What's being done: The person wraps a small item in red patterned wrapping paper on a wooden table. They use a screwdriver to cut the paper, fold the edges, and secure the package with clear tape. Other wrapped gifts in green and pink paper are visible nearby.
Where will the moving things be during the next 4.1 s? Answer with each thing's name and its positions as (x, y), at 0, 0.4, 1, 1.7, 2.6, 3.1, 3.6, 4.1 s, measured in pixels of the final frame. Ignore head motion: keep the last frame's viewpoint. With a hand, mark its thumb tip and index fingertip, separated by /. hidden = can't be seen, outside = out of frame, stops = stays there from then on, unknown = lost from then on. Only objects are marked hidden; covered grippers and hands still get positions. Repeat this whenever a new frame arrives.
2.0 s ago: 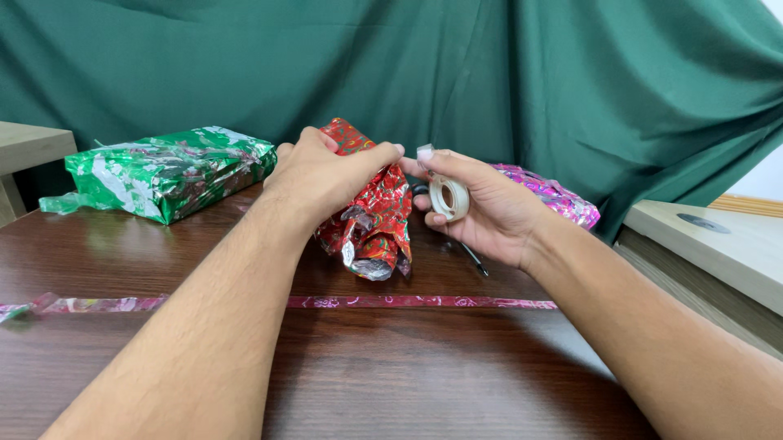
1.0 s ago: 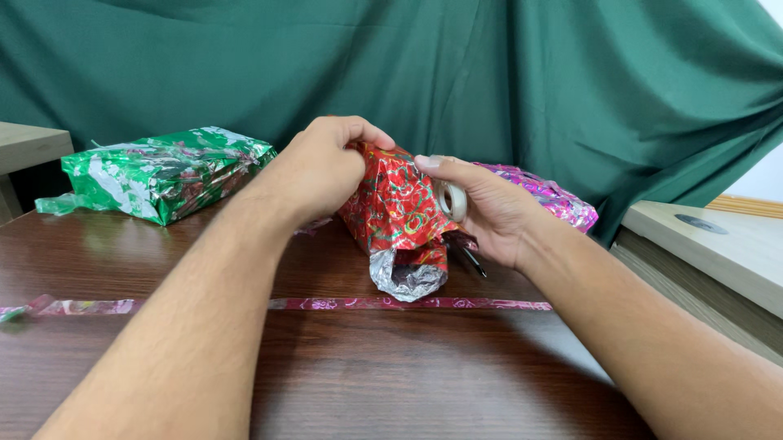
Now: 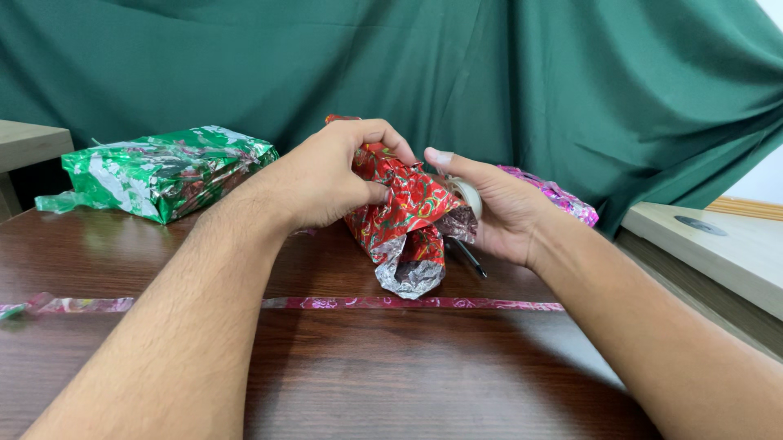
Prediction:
roll of clear tape: (466, 199) (469, 205) (472, 213) (476, 214) (473, 214) (467, 217) (478, 212) (480, 215)
left hand: (388, 200)/(408, 168) (392, 202)/(408, 185) (411, 200)/(394, 190) (414, 210)/(398, 195) (411, 200)/(406, 179) (397, 201)/(420, 163) (402, 198)/(408, 184) (404, 195)/(402, 181)
right hand: (433, 151)/(410, 170) (432, 158)/(412, 173) (433, 169)/(417, 182) (437, 168)/(430, 185) (436, 168)/(430, 185) (430, 173)/(424, 193) (443, 164)/(456, 186) (433, 178)/(458, 190)

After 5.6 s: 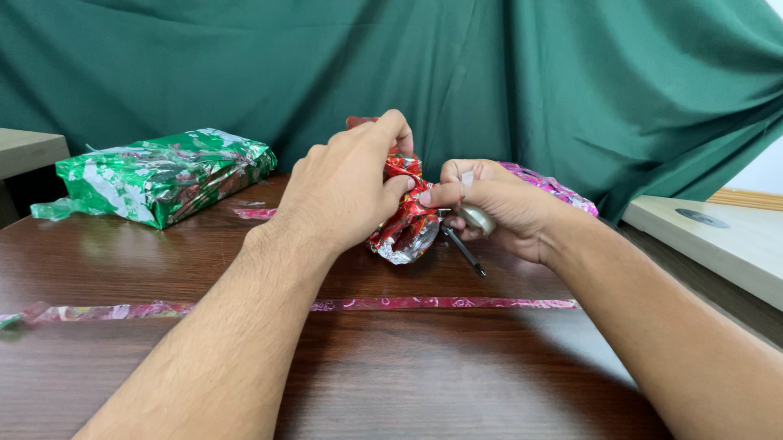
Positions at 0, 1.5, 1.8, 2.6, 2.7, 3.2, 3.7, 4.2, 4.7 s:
roll of clear tape: (475, 218) (480, 217) (478, 218) (483, 213) (489, 207) (482, 206) (478, 208) stops
left hand: (405, 182)/(397, 157) (423, 249)/(414, 180) (420, 230)/(409, 178) (407, 209)/(411, 180) (413, 207)/(410, 180) (420, 210)/(411, 164) (407, 192)/(411, 163) (424, 207)/(414, 164) (431, 216)/(415, 168)
right hand: (425, 198)/(459, 192) (429, 187)/(468, 190) (428, 192)/(468, 191) (437, 180)/(467, 186) (442, 170)/(464, 178) (439, 166)/(448, 175) (425, 171)/(433, 181) (421, 186)/(424, 186) (426, 182)/(431, 179)

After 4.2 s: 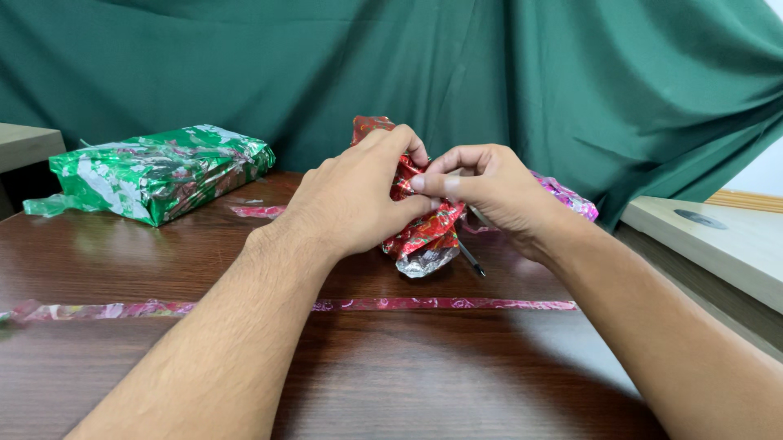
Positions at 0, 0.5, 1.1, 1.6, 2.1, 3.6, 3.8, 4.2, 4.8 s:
red patterned wrapped package: (410, 191) (411, 191) (411, 192) (413, 192) (413, 193) (423, 184) (422, 182) (430, 232) (425, 215)
roll of clear tape: (480, 216) (480, 213) (479, 214) (481, 214) (480, 216) (494, 198) (497, 190) (497, 191) hidden
left hand: (425, 206)/(415, 162) (432, 215)/(416, 166) (426, 213)/(417, 166) (430, 214)/(416, 166) (432, 214)/(419, 168) (440, 204)/(429, 166) (439, 199)/(429, 165) (486, 189)/(454, 138) (469, 162)/(458, 155)
right hand: (422, 185)/(425, 185) (427, 181)/(432, 178) (428, 178)/(434, 181) (429, 177)/(431, 181) (426, 183)/(434, 181) (454, 149)/(458, 165) (467, 132)/(469, 150) (472, 121)/(462, 143) (453, 160)/(450, 164)

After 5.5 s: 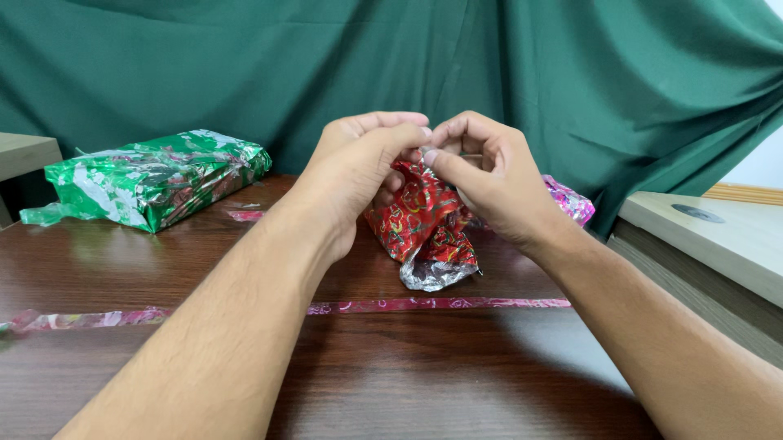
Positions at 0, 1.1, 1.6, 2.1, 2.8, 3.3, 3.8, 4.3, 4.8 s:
red patterned wrapped package: (416, 214) (416, 214) (416, 214) (416, 214) (416, 214) (400, 205) stops
left hand: (427, 130)/(427, 134) (417, 126)/(421, 134) (409, 120)/(408, 130) (398, 120)/(397, 121) (390, 127)/(390, 120) (400, 178)/(407, 133) (419, 186)/(403, 156) (401, 187)/(411, 151) (394, 205)/(419, 163)
right hand: (430, 156)/(430, 150) (421, 148)/(434, 171) (419, 148)/(423, 168) (418, 153)/(418, 159) (413, 169)/(416, 171) (427, 163)/(429, 170) (440, 148)/(445, 167) (434, 151)/(433, 170) (438, 147)/(435, 175)

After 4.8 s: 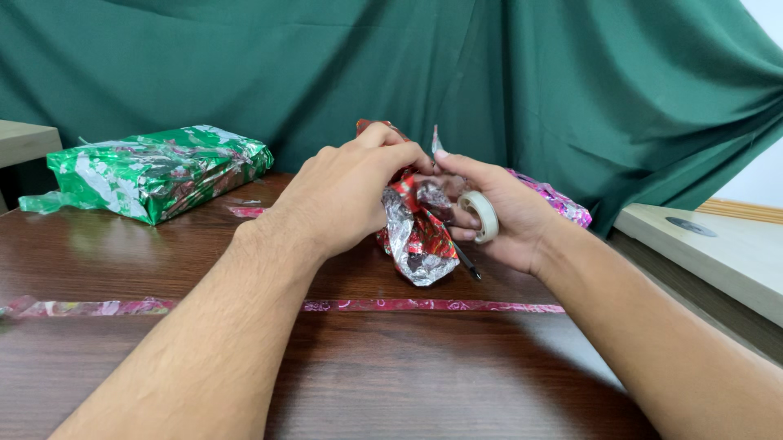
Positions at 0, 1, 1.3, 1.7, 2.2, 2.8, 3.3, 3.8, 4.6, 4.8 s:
red patterned wrapped package: (409, 205) (384, 137) (390, 135) (392, 132) (405, 135) (402, 166) (399, 181) (398, 192) stops
roll of clear tape: (478, 218) (491, 202) (478, 208) (473, 205) (467, 210) (472, 220) (469, 229) (469, 237) (487, 228) (480, 235)
left hand: (397, 207)/(422, 166) (361, 135)/(341, 130) (366, 133)/(342, 140) (374, 131)/(344, 145) (387, 142)/(358, 154) (362, 178)/(371, 143) (376, 193)/(395, 141) (401, 211)/(388, 185) (420, 230)/(390, 211) (410, 221)/(400, 198)
right hand: (441, 152)/(438, 179) (459, 153)/(468, 150) (436, 168)/(462, 148) (438, 154)/(470, 150) (432, 160)/(468, 164) (436, 170)/(465, 173) (425, 192)/(451, 182) (418, 208)/(432, 198) (433, 192)/(462, 186) (423, 202)/(432, 196)

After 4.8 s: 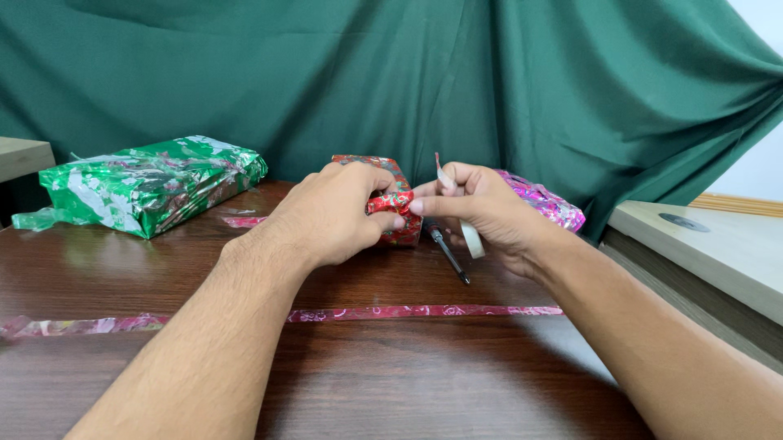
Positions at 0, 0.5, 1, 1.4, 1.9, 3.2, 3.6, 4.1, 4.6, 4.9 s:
roll of clear tape: (471, 237) (465, 245) (464, 247) (466, 251) (456, 250) (453, 261) stops
left hand: (402, 225)/(391, 202) (384, 220)/(374, 216) (413, 215)/(393, 201) (387, 205)/(380, 196) (372, 211)/(389, 196) (379, 238)/(380, 214) (389, 234)/(369, 203) (390, 239)/(366, 199) (384, 239)/(373, 221) (380, 229)/(377, 214)
right hand: (414, 206)/(422, 200) (409, 211)/(426, 206) (409, 215)/(436, 208) (410, 225)/(437, 210) (407, 220)/(441, 211) (403, 227)/(441, 222) (407, 227)/(444, 220) stops

